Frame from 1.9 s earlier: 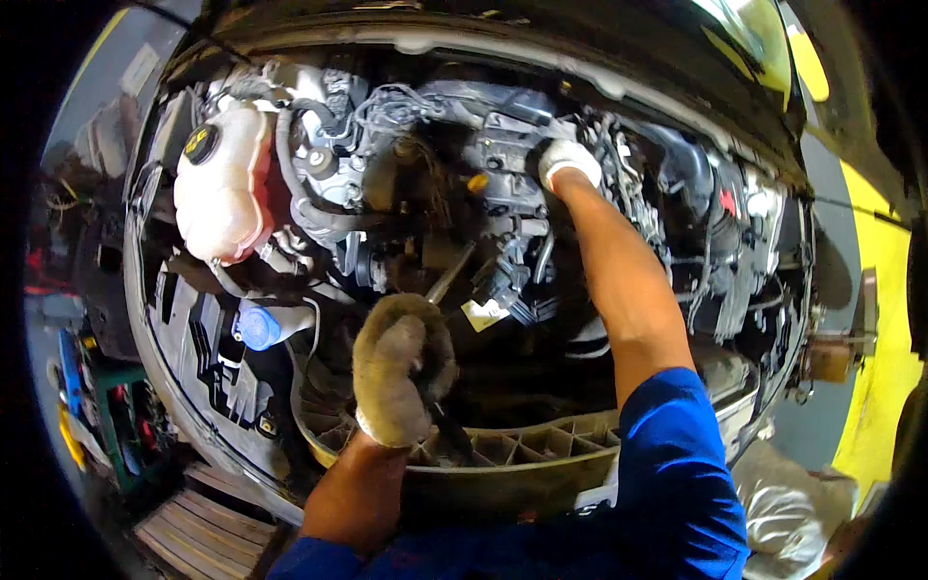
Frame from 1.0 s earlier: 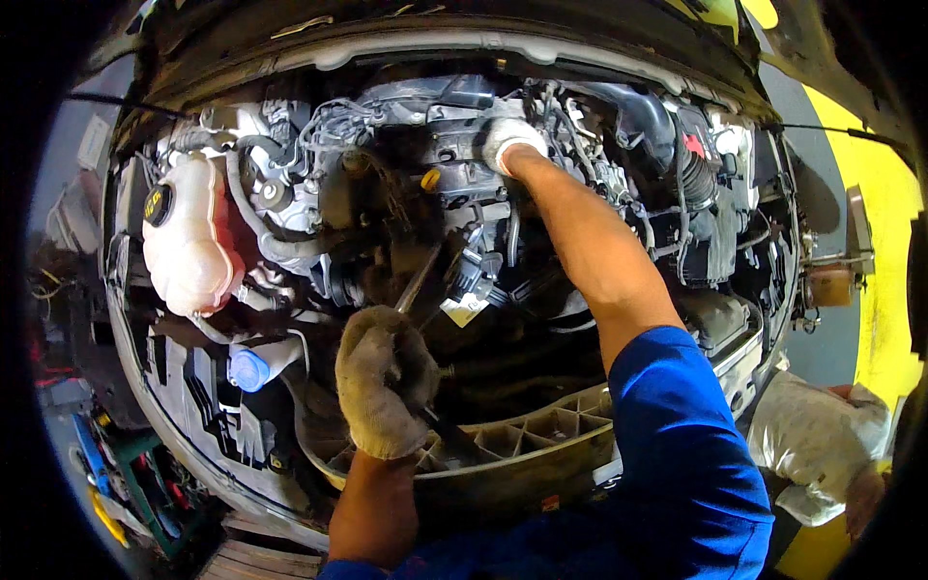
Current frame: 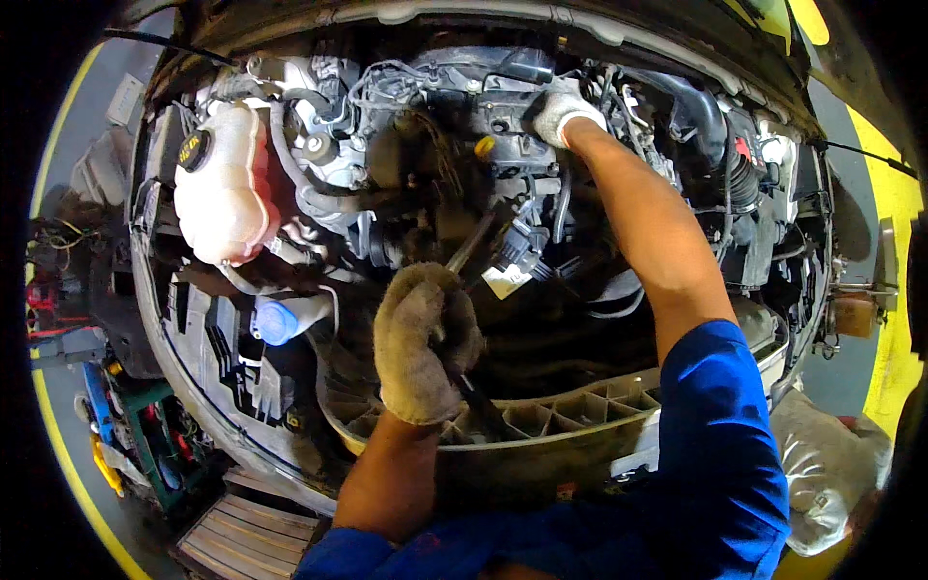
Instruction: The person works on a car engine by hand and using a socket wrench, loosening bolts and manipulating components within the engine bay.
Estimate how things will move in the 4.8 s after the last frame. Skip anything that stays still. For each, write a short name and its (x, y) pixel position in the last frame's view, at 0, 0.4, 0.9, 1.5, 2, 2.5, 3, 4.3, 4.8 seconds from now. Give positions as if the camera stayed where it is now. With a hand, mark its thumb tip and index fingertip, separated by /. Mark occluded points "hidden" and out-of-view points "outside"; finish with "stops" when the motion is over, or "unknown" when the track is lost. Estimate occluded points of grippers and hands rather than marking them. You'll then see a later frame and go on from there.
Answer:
ratchet wrench with extension bar: (438, 331) (443, 335) (443, 329) (448, 328) (434, 335) (446, 337) (439, 340) (504, 316) (646, 139)
long metal socket: hidden hidden hidden (588, 100) (493, 61) (623, 137) hidden hidden hidden
left hand: (421, 280)/(443, 274) (420, 280)/(442, 273) (421, 288)/(449, 280) (428, 273)/(446, 268) (417, 292)/(440, 282) (426, 287)/(449, 280) (418, 291)/(438, 285) (472, 293)/(515, 287) (657, 128)/(661, 137)
right hand: (549, 117)/(550, 102) (558, 121)/(563, 114) (551, 116)/(553, 103) (635, 108)/(633, 109) (520, 69)/(503, 55) (677, 130)/(663, 128) (648, 120)/(648, 115) (651, 207)/(644, 165) (635, 142)/(619, 112)

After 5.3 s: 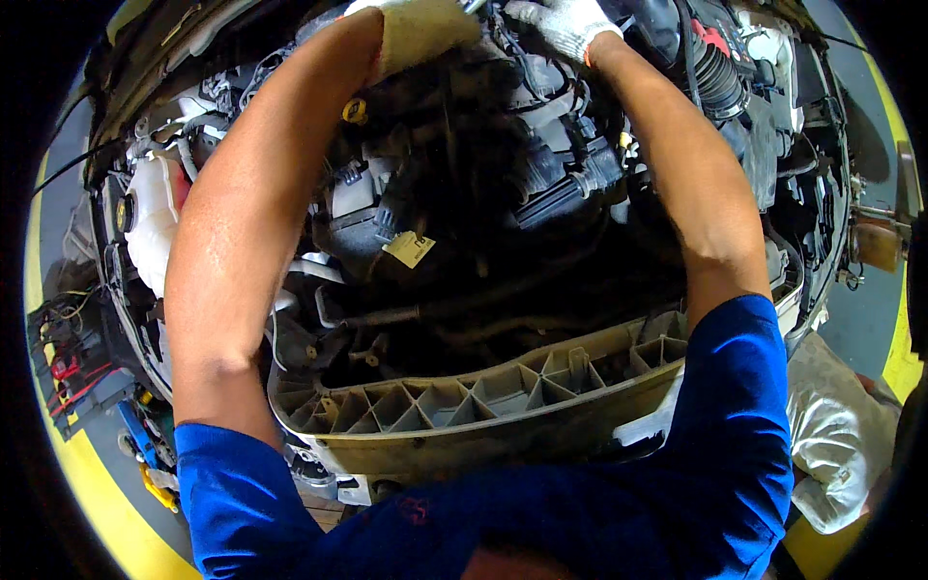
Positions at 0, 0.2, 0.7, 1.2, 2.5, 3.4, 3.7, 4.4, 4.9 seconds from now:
ratchet wrench with extension bar: (473, 7) outside hidden hidden hidden hidden outside outside outside
left hand: (477, 41)/(497, 25) (451, 30)/(452, 27) outside (464, 2)/(460, 2) outside/(480, 17) outside outside outside/(427, 3) (479, 19)/(447, 28)
right hand: (509, 8)/outside (507, 3)/outside (515, 14)/(525, 4) (523, 17)/(533, 13) outside outside (615, 60)/(611, 47) outside outside

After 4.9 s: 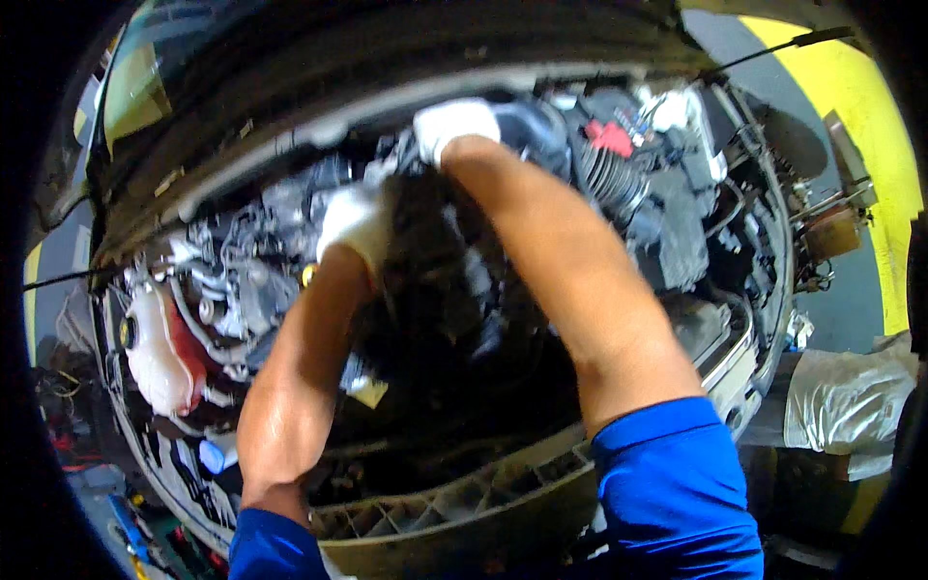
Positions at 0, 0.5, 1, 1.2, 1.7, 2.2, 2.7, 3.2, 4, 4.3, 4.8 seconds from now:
ratchet wrench with extension bar: (397, 164) (380, 147) (410, 169) (412, 169) (372, 156) (418, 175) (373, 145) (423, 162) (412, 160) (434, 168) (395, 152)
left hand: (401, 191)/(380, 200) (365, 176)/(344, 182) (403, 215)/(374, 219) (408, 207)/(376, 199) (360, 166)/(331, 163) (434, 218)/(402, 206) (344, 172)/(328, 169) (436, 229)/(399, 196) (418, 217)/(386, 204) (443, 232)/(409, 195) (386, 189)/(362, 176)
right hand: (427, 129)/(428, 126) (440, 140)/(445, 141) (431, 133)/(434, 130) (438, 129)/(437, 128) (416, 138)/(416, 136) (428, 131)/(425, 127) (413, 155)/(428, 141) (441, 137)/(436, 128) (442, 134)/(441, 127) (434, 139)/(433, 133) (427, 138)/(429, 120)

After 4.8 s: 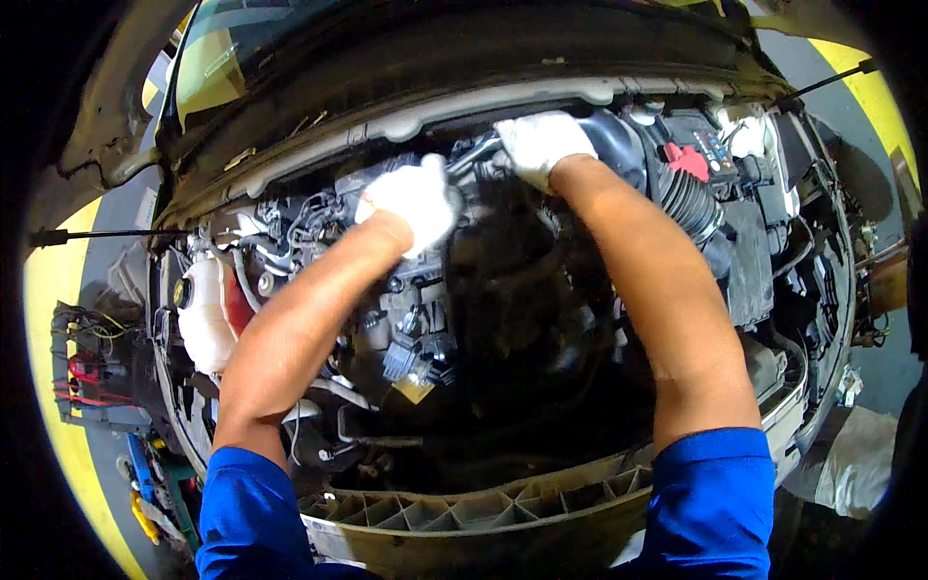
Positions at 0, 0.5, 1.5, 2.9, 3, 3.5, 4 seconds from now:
ratchet wrench with extension bar: (468, 159) (456, 157) (499, 151) hidden hidden hidden hidden
left hand: (456, 196)/(433, 181) (425, 191)/(430, 166) (513, 181)/(490, 167) (514, 138)/(482, 145) (521, 136)/(489, 144) (516, 146)/(498, 140) (500, 145)/(485, 142)
right hand: (501, 149)/(504, 130) (500, 155)/(497, 134) (517, 156)/(514, 128) (494, 180)/(501, 165) (495, 183)/(501, 165) (497, 173)/(499, 159) (492, 180)/(496, 169)

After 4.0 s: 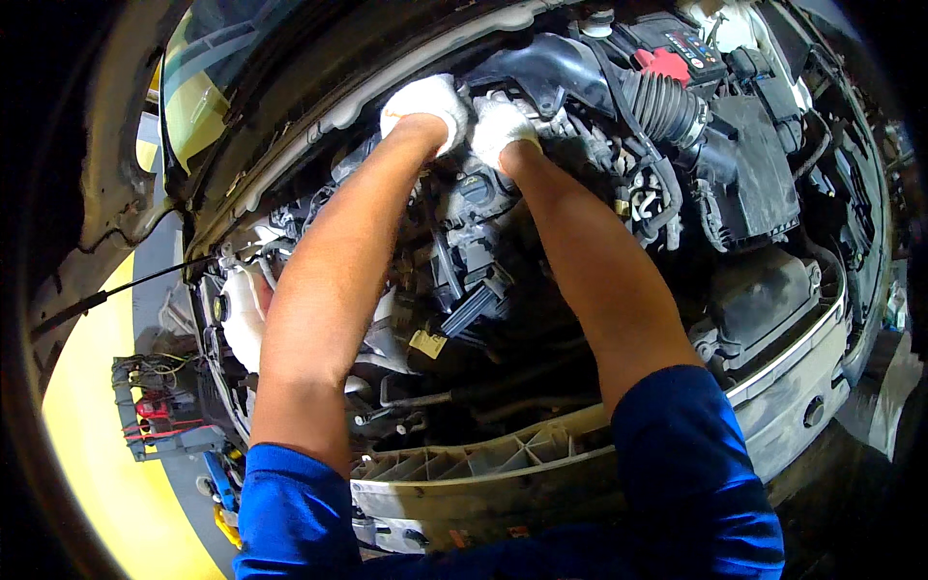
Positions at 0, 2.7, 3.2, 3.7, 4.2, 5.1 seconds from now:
ratchet wrench with extension bar: hidden (400, 535) (375, 526) hidden hidden hidden
left hand: (466, 95)/(456, 95) (388, 536)/(384, 530) (356, 519)/(347, 510) (334, 260)/(323, 251) (362, 262)/(364, 255) (361, 260)/(361, 243)

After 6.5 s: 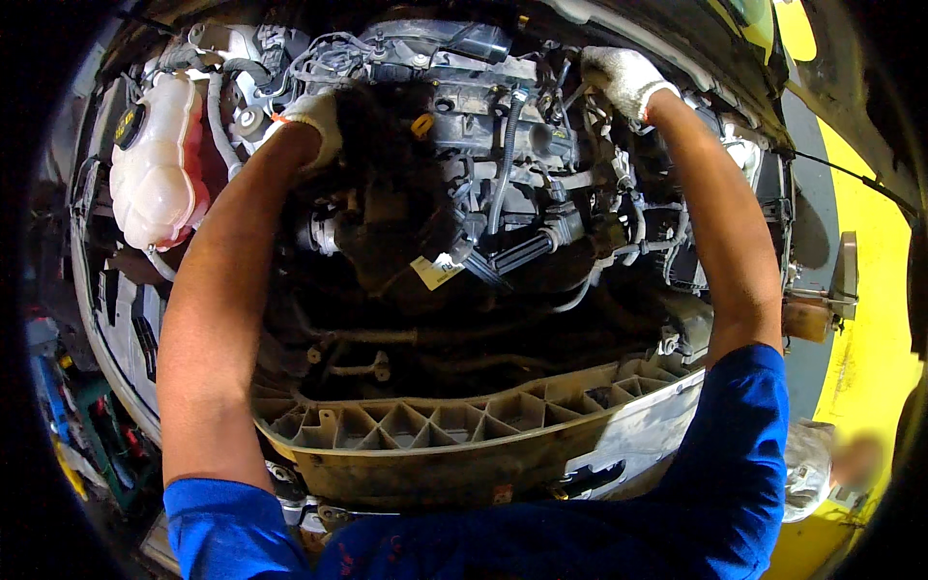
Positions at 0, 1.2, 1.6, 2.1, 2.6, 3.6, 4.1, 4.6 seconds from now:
left hand: (338, 131)/(333, 115) (316, 136)/(315, 121) (327, 129)/(326, 115) (327, 134)/(325, 117) (329, 129)/(327, 117) (321, 142)/(315, 116) (317, 140)/(318, 112) (324, 135)/(319, 105)
right hand: (592, 76)/(590, 68) (587, 78)/(586, 70) (591, 77)/(594, 73) (593, 73)/(601, 71) (587, 75)/(588, 69) (573, 54)/(580, 58) (581, 54)/(587, 50) (578, 50)/(578, 48)

